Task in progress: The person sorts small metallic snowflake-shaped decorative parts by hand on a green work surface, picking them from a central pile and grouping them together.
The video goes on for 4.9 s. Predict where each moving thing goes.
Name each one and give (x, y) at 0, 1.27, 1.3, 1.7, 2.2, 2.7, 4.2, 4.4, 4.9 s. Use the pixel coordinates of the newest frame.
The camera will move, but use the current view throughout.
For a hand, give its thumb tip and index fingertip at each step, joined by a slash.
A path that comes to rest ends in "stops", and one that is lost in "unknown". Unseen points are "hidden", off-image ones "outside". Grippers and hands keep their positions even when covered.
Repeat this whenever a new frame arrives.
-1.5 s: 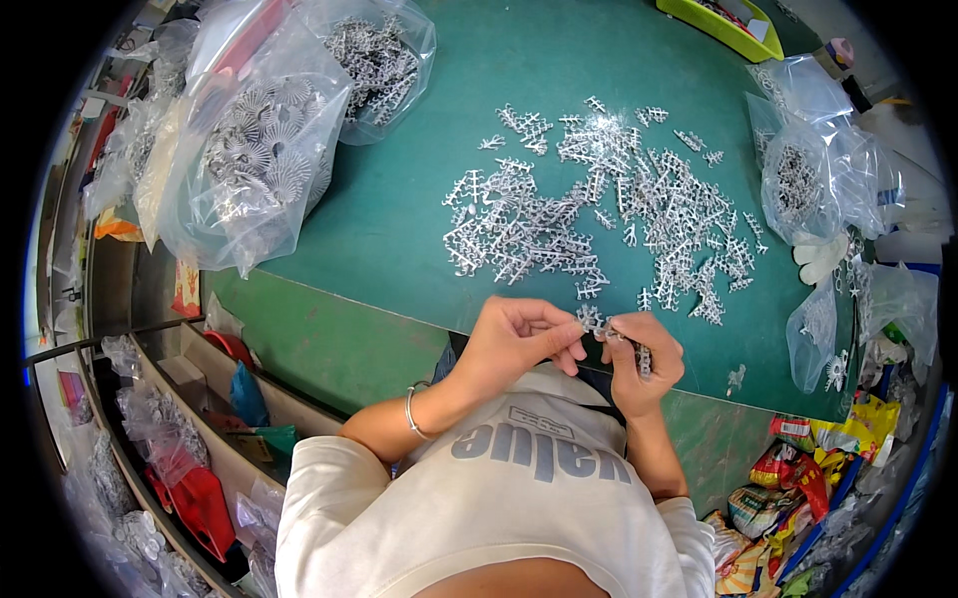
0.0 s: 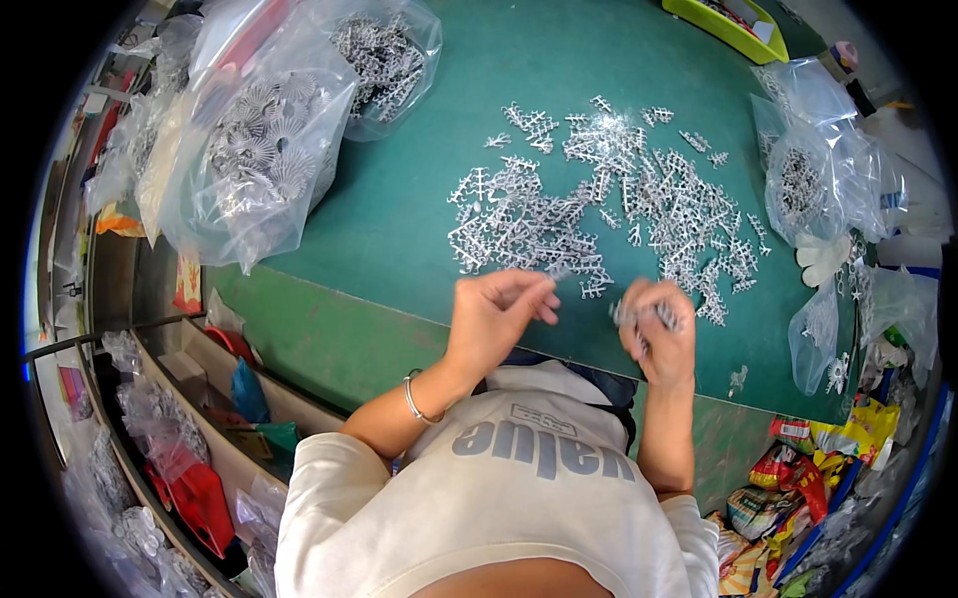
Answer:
large handful of silver snowflake parts: (644, 317) (652, 275) (653, 275) (651, 285) (656, 292) (643, 298) (649, 299) (650, 316) (532, 332)
left hand: (545, 283)/(551, 282) (545, 287)/(555, 261) (547, 289)/(557, 263) (578, 302)/(584, 268) (583, 282)/(593, 259) (555, 276)/(564, 251) (534, 284)/(544, 271) (562, 286)/(591, 304) (538, 275)/(577, 285)
right hand: (634, 313)/(634, 307) (633, 273)/(643, 253) (631, 275)/(642, 254) (622, 288)/(635, 266) (638, 284)/(640, 253) (620, 285)/(633, 283) (632, 291)/(635, 281) (613, 321)/(613, 304) (539, 354)/(530, 312)

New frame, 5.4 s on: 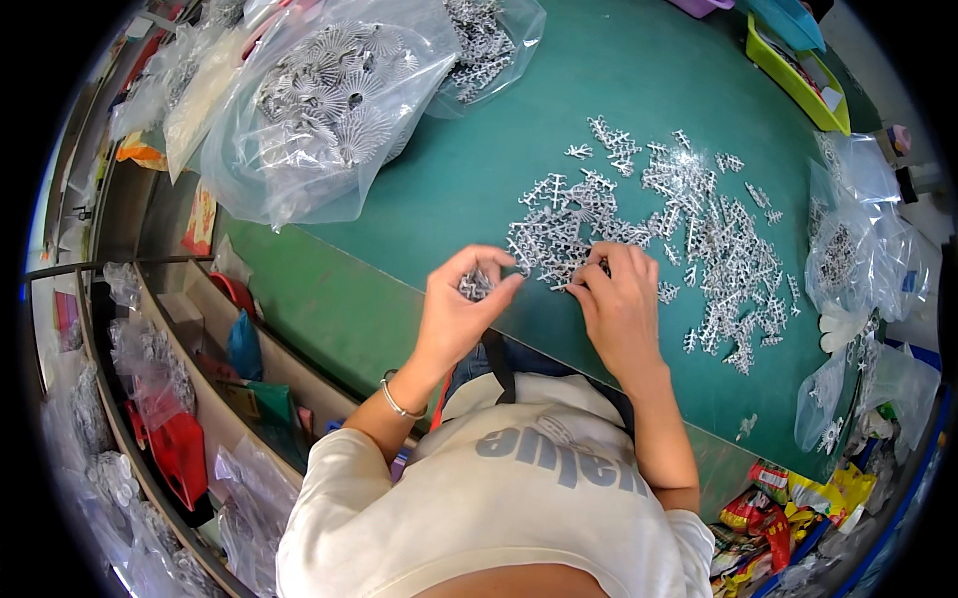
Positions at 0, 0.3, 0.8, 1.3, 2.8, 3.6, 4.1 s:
large handful of silver snowflake parts: (474, 284) (482, 253) (478, 260) (475, 259) (465, 251) (485, 261) (489, 254)
small handful of silver snowflake parts: hidden hidden (629, 294) (629, 292) hidden (611, 284) (617, 273)
left hand: (514, 279)/(513, 274) (503, 262)/(512, 246) (506, 250)/(517, 238) (510, 253)/(517, 242) (471, 203)/(481, 214) (506, 234)/(518, 208) (512, 244)/(519, 224)
right hand: (579, 289)/(578, 266) (591, 292)/(591, 270) (589, 298)/(595, 270) (606, 288)/(613, 273) (538, 290)/(548, 261) (621, 256)/(604, 254) (615, 238)/(604, 251)

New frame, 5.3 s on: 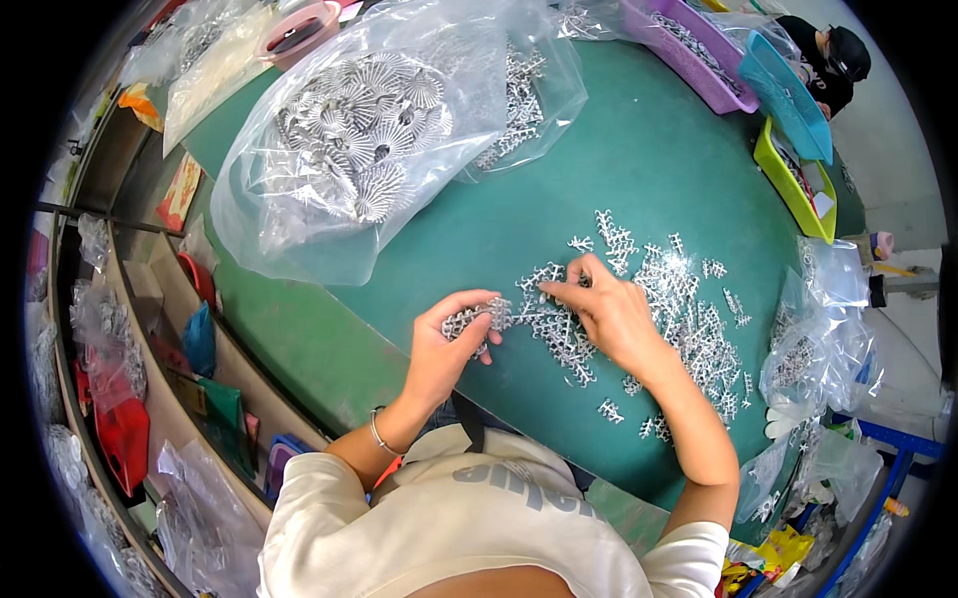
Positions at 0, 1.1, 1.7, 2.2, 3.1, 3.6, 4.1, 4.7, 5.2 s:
large handful of silver snowflake parts: (472, 320) (486, 333) (536, 359) (562, 386) (582, 368) (584, 407) (623, 419) (613, 419) (610, 425)
small handful of silver snowflake parts: hidden hidden (617, 373) (617, 413) (712, 454) (708, 459) (679, 469) (670, 470) (653, 462)
left hand: (492, 317)/(498, 299) (508, 327)/(512, 317) (565, 363)/(570, 350) (581, 401)/(588, 380) (595, 373)/(611, 358) (612, 377)/(620, 379) (646, 430)/(651, 420) (639, 424)/(639, 422) (633, 425)/(637, 423)
right hand: (580, 299)/(556, 284) (718, 117)/(708, 106) (583, 362)/(584, 355) (602, 390)/(607, 392) (710, 430)/(712, 433) (704, 436)/(705, 436) (660, 446)/(669, 444) (647, 448)/(661, 435) (631, 449)/(633, 441)

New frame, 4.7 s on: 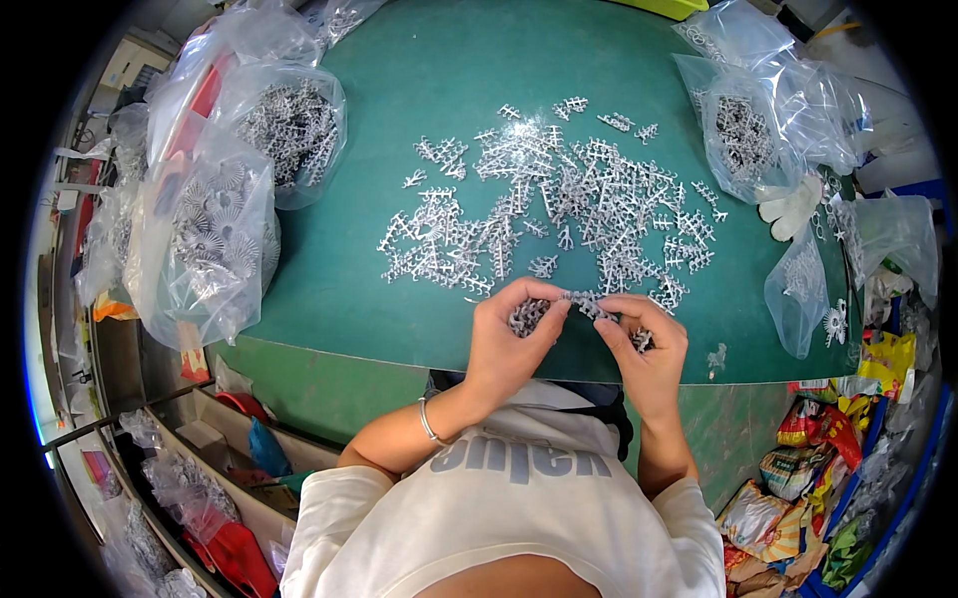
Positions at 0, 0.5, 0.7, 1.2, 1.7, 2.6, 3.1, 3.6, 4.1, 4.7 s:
large handful of silver snowflake parts: (530, 315) (529, 323) (532, 324) (531, 319) (537, 320) (542, 327) (547, 345) (519, 302) (505, 276) (532, 310)
small handful of silver snowflake parts: (641, 338) (615, 338) (607, 339) (613, 339) (633, 347) (646, 347) (656, 340) (666, 334) (715, 315) (707, 326)
left hand: (564, 305)/(565, 304) (559, 310)/(561, 305) (562, 309)/(564, 306) (562, 311)/(562, 305) (570, 323)/(570, 310) (571, 322)/(575, 313) (568, 325)/(573, 317) (539, 280)/(540, 276) (524, 257)/(525, 241) (565, 296)/(570, 306)
right hand: (595, 327)/(602, 304) (575, 337)/(578, 327) (571, 342)/(577, 329) (577, 334)/(593, 318) (603, 327)/(604, 310) (606, 323)/(610, 312) (593, 338)/(585, 332) (638, 305)/(647, 295) (699, 289)/(692, 285) (683, 307)/(691, 299)

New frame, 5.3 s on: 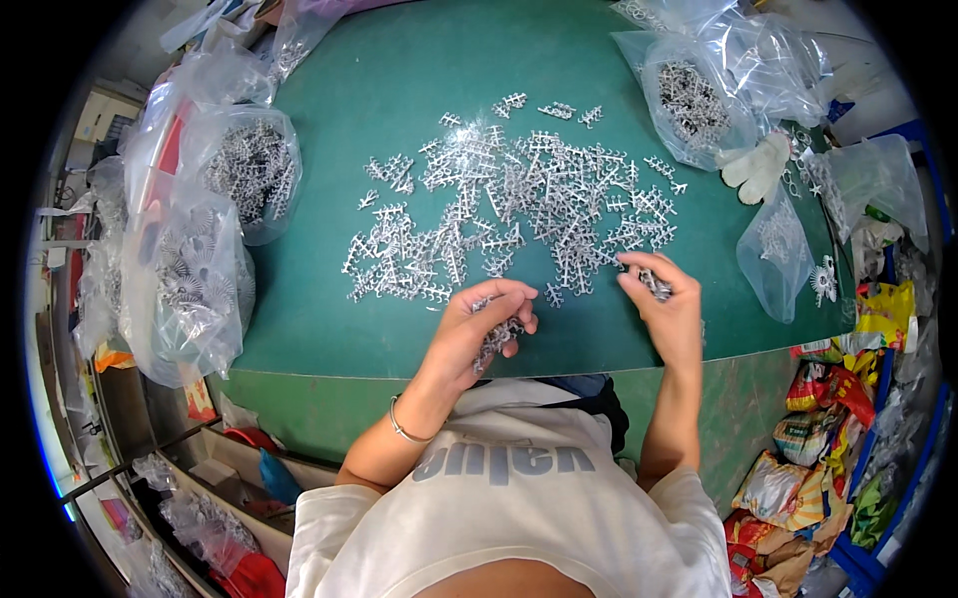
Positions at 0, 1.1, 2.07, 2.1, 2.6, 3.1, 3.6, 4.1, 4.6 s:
large handful of silver snowflake parts: (497, 332) (528, 339) (502, 339) (502, 339) (505, 311) (407, 260) (362, 256) (356, 258) (366, 259)
small handful of silver snowflake parts: (654, 284) (626, 324) (652, 286) (654, 281) (591, 273) hidden hidden hidden hidden
left hand: (517, 292)/(532, 296) (550, 318)/(561, 325) (520, 302)/(537, 288) (520, 302)/(536, 287) (500, 255)/(538, 261) (398, 215)/(430, 202) (346, 229)/(369, 205) (343, 237)/(361, 212) (346, 234)/(368, 206)
right hand: (628, 279)/(628, 263) (625, 287)/(620, 300) (623, 268)/(621, 274) (625, 264)/(623, 272) (569, 258)/(563, 261) (402, 270)/(370, 201) (421, 36)/(438, 28) outside (482, 150)/(466, 115)

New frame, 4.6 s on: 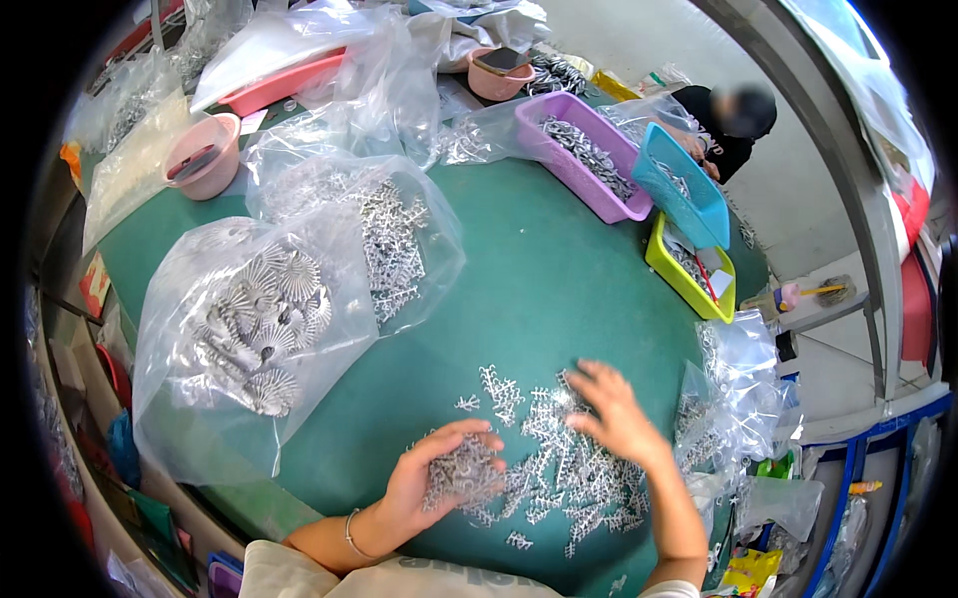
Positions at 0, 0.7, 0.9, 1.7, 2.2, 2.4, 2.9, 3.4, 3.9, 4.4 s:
clear plastic bag of silver snowflake parts: (386, 247) (386, 247) (386, 247) (386, 247) (386, 247) (386, 247) (386, 247) (407, 243) (506, 282) (546, 207)
large handful of silver snowflake parts: (463, 472) (389, 470) (313, 405) (539, 510) (551, 509) (548, 509) (414, 331) hidden hidden hidden
left hand: (454, 437)/(484, 424) (367, 437)/(391, 404) (282, 378)/(311, 325) (520, 475)/(559, 454) (519, 477)/(566, 456) (530, 484)/(562, 458) (397, 298)/(410, 273) (428, 177)/(397, 152) (480, 217)/(470, 178) (448, 39)/(441, 46)
right hand: (571, 418)/(575, 376) (543, 521)/(557, 489) (548, 519)/(561, 491) (576, 521)/(595, 480) (617, 511)/(613, 474) (596, 518)/(596, 471) (472, 333)/(497, 299) (450, 233)/(442, 264) (589, 188)/(587, 216) (658, 97)/(663, 122)

